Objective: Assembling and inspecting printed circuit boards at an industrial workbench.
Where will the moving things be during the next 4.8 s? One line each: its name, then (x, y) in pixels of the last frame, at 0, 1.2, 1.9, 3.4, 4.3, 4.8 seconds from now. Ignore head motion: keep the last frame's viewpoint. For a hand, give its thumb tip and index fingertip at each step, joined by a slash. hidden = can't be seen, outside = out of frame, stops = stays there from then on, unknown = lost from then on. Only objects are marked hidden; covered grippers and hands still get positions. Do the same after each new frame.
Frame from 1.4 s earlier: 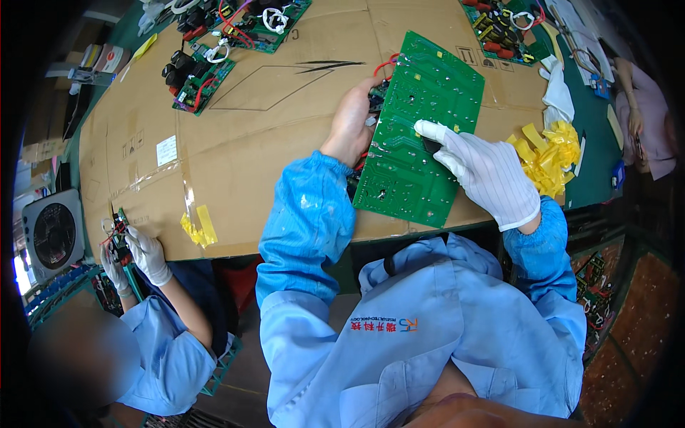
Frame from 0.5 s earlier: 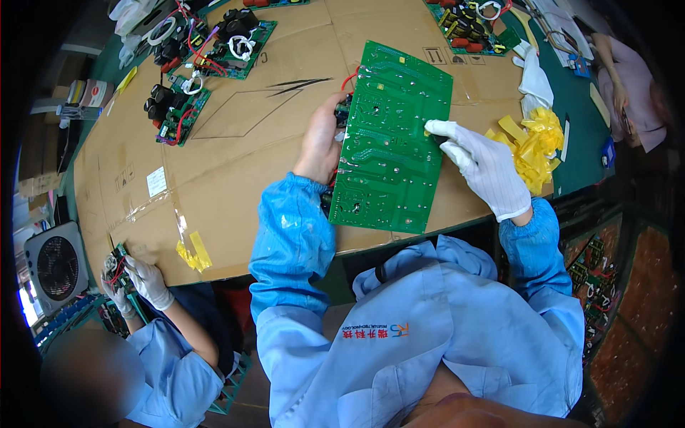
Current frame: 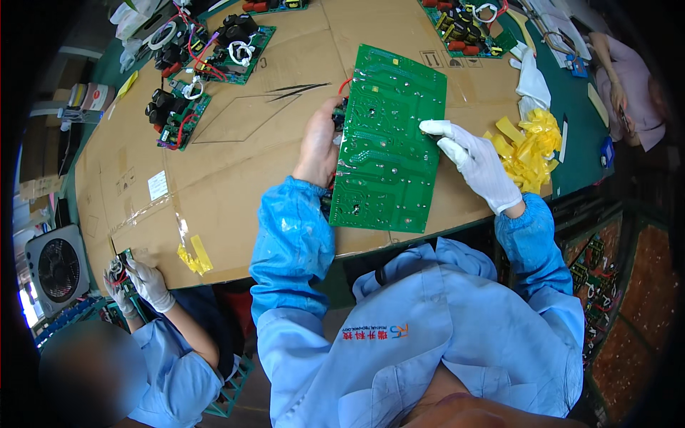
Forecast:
large green double circuit board panel: (389, 140) (392, 140) (393, 140) (392, 138) (387, 140) (375, 139)
small dark hand tool: hidden (413, 61) (409, 69) (407, 66) (494, 144) (526, 184)
left hand: (340, 99)/(357, 103) (345, 98)/(361, 101) (347, 98)/(363, 100) (346, 98)/(360, 101) (340, 100)/(355, 102) (328, 95)/(341, 98)
right hand: (440, 145)/(427, 127) (422, 64)/(408, 50) (413, 73)/(402, 59) (412, 74)/(398, 59) (519, 119)/(509, 94) (526, 192)/(529, 170)

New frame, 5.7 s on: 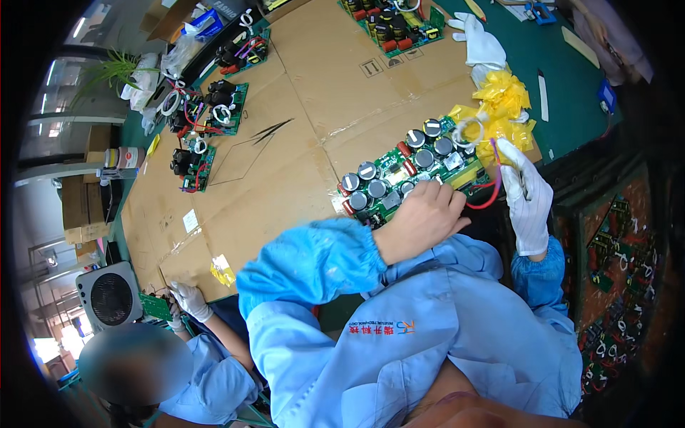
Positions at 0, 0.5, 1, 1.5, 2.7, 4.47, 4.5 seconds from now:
large green double circuit board panel: (412, 171) (414, 177) (386, 168) (366, 116) (364, 106) hidden hidden
small dark hand tool: hidden hidden (409, 134) hidden hidden (350, 58) (351, 70)
strip of yellow tape: hidden (407, 214) hidden hidden hidden (330, 212) (330, 212)
left hand: (463, 228)/(451, 207) (412, 255)/(404, 231) (397, 199)/(369, 162) (390, 121)/(364, 127) (333, 71)/(325, 81) (356, 236)/(336, 224) (348, 241)/(331, 230)
right hand: (504, 167)/(508, 139) (458, 229)/(445, 204) (402, 154)/(387, 143) (402, 90)/(385, 71) (344, 50)/(333, 45) (339, 61)/(345, 62) (351, 76)/(351, 67)

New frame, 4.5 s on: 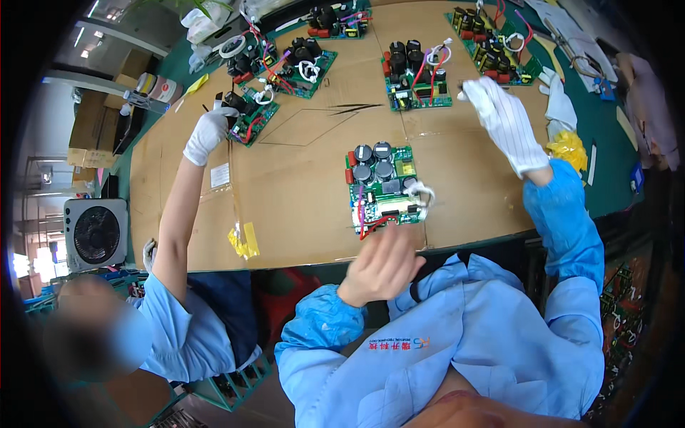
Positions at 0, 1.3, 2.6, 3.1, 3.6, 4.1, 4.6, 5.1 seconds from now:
small green circuit board with capacitors and wires: (383, 187) (412, 201) (414, 203) (412, 204) (413, 202) (406, 193) (400, 192) (406, 186)
small dark hand tool: (462, 88) hidden (440, 211) (435, 215) (428, 219) (422, 224) (477, 181) (445, 223)
strip of yellow tape: (393, 205) (393, 205) (393, 205) (393, 205) (393, 205) (393, 205) (393, 205) (421, 206)
left hand: (412, 247)/(402, 232) (420, 182)/(424, 156) (438, 187)/(429, 168) (438, 187)/(428, 169) (436, 178)/(432, 163) (397, 243)/(405, 229) (399, 234)/(413, 213) (414, 228)/(424, 213)
right hand: (463, 93)/(462, 85) (438, 190)/(440, 174) (450, 223)/(443, 197) (456, 221)/(439, 198) (550, 206)/(550, 185) (428, 238)/(422, 202) (461, 203)/(470, 177) (456, 235)/(447, 211)

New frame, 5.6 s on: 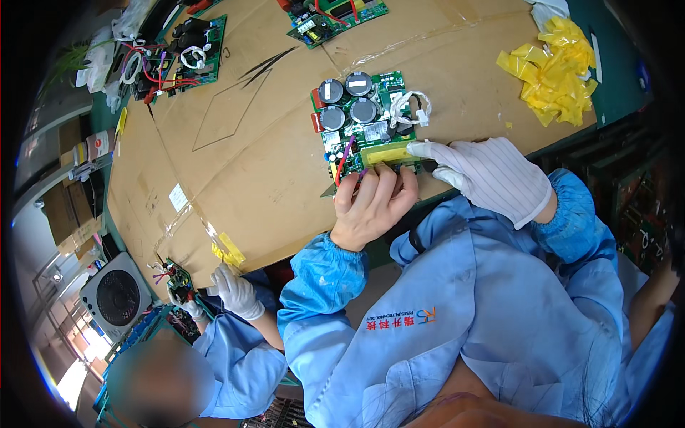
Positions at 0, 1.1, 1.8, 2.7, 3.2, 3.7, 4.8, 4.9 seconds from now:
small dark hand tool: (428, 165) hidden hidden hidden hidden hidden (421, 140) (420, 139)
left hand: (392, 178)/(404, 171) (379, 177)/(387, 164) (392, 182)/(403, 163) (385, 171)/(381, 161) stops
right hand: (448, 172)/(422, 144) (427, 164)/(402, 152) (588, 84)/(582, 52) (444, 154)/(417, 133) (445, 150)/(410, 131) (445, 145)/(411, 130) (433, 151)/(443, 135) (434, 151)/(442, 135)

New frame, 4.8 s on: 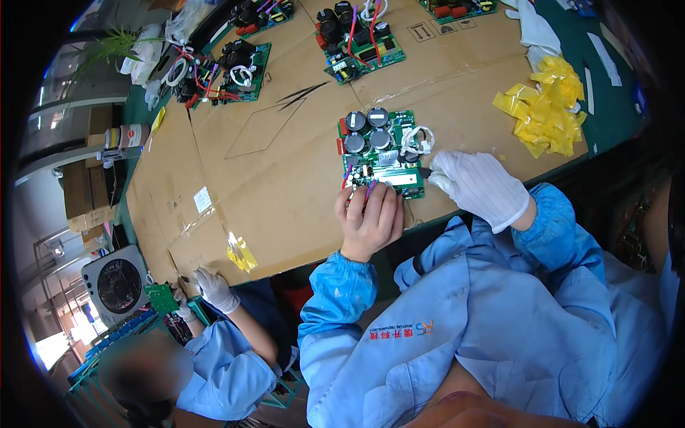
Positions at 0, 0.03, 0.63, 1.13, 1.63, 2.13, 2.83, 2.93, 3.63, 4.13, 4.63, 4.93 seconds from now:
small green circuit board with capacitors and wires: (380, 155) (380, 155) (380, 154) (379, 156) (379, 155) (378, 152) (386, 154) (384, 156) (454, 200) (454, 200) (387, 165) (395, 161)
small dark hand tool: (425, 172) (425, 172) (422, 172) (433, 161) (445, 149) (458, 136) (505, 136) (512, 136) (555, 139) (560, 151) (510, 145) (515, 160)
left hand: (392, 198)/(391, 190) (393, 198)/(391, 191) (396, 197)/(393, 192) (395, 198)/(392, 193) (395, 198)/(392, 192) (393, 189)/(401, 181) (400, 180)/(403, 171) (398, 178)/(403, 168) (517, 115)/(520, 108) (447, 48)/(452, 47) (386, 151)/(384, 115) (384, 141)/(380, 116)
right hand: (435, 182)/(444, 168) (435, 182)/(443, 168) (431, 182)/(433, 164) (442, 182)/(415, 166) (480, 147)/(462, 127) (466, 147)/(461, 118) (447, 151)/(445, 124) (447, 151)/(446, 125) (549, 148)/(559, 126) (555, 159)/(558, 134) (505, 157)/(506, 130) (508, 170)/(511, 143)

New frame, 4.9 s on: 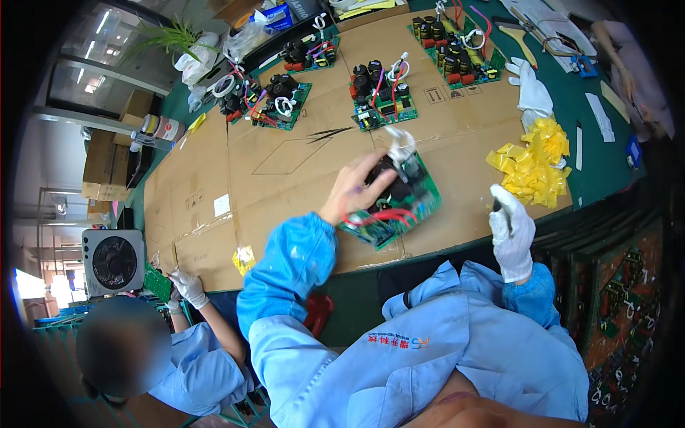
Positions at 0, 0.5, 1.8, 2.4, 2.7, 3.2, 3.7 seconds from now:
small green circuit board with capacitors and wires: (394, 196) (374, 199) (225, 155) stops
small green circuit board with capacitors and wires: (382, 98) (382, 98) (382, 95) (419, 167) (434, 166) (421, 162) (424, 162)
small dark hand tool: (497, 205) (430, 200) (439, 205) (491, 185) (472, 182) hidden hidden
left hand: (389, 180)/(389, 160) (372, 206)/(394, 196) (363, 75)/(350, 62) (439, 168)/(459, 147) (428, 173)/(431, 156) (388, 199)/(407, 183) (406, 201)/(427, 188)
right hand: (490, 213)/(495, 191) (436, 211)/(434, 182) (441, 214)/(442, 188) (486, 199)/(492, 177) (461, 196)/(477, 167) (439, 191)/(464, 141) (462, 161)/(463, 129)

